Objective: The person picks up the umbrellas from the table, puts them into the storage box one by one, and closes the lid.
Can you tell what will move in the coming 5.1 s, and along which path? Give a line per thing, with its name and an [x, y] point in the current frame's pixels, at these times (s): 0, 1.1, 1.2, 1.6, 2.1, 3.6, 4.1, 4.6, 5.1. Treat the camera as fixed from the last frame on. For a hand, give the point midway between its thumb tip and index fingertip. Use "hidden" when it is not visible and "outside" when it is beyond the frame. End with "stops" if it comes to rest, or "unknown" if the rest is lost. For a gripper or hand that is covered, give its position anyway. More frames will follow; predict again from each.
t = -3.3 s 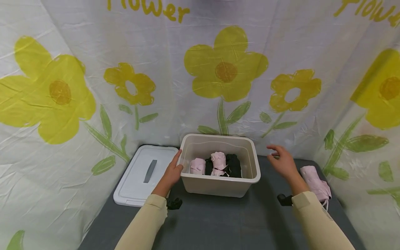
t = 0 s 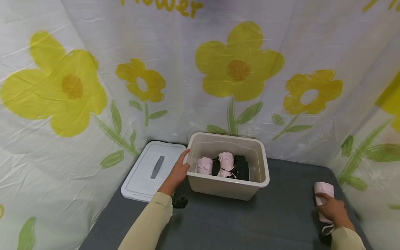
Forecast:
pink folded umbrella: [325, 201] [298, 197] [296, 196] [290, 187] [283, 174] [250, 147] [241, 146] [232, 147] [225, 149]
right hand: [313, 200] [289, 197] [288, 195] [281, 187] [276, 173] [244, 148] [236, 147] [227, 149] [220, 151]

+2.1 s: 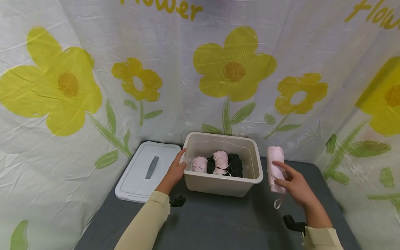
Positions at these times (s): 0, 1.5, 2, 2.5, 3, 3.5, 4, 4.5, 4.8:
pink folded umbrella: [276, 170] [246, 145] [237, 144] [228, 145] [222, 148] [216, 152] [198, 162] stops
right hand: [270, 170] [240, 146] [232, 146] [223, 148] [216, 149] [211, 152] [214, 152] [217, 153] [221, 155]

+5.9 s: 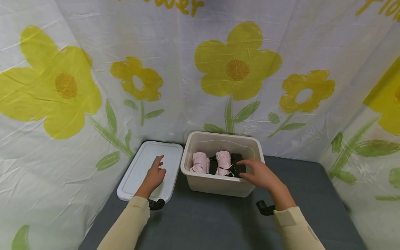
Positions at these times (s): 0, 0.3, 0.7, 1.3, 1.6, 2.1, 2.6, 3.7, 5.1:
white box lid with gray handle: [151, 171] [151, 171] [151, 171] [151, 170] [151, 170] [150, 173] [146, 175] [138, 164] [151, 153]
left hand: [161, 160] [157, 164] [154, 166] [153, 166] [152, 168] [149, 172] [145, 174] [136, 160] [145, 152]
right hand: [235, 168] [236, 174] [239, 181] stops

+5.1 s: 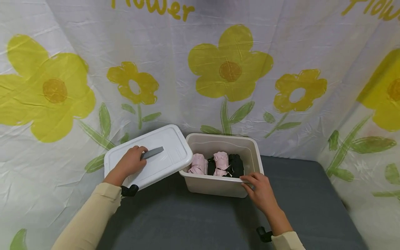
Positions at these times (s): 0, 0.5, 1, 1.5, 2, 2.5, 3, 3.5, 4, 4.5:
white box lid with gray handle: [149, 156] [153, 155] [156, 155] [159, 154] [164, 153] [168, 153] [172, 152] [178, 152] [183, 152] [190, 152]
left hand: [143, 155] [147, 154] [151, 153] [156, 151] [161, 150] [165, 149] [170, 149] [176, 148] [180, 148] [186, 149]

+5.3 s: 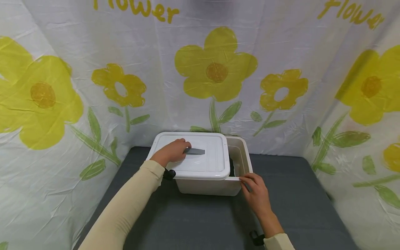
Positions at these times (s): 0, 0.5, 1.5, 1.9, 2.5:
white box lid with gray handle: [189, 155] [194, 155] [202, 155] [206, 155] [209, 155]
left hand: [185, 151] [189, 151] [198, 151] [201, 152] [204, 152]
right hand: [236, 181] [238, 181] [242, 176] stops

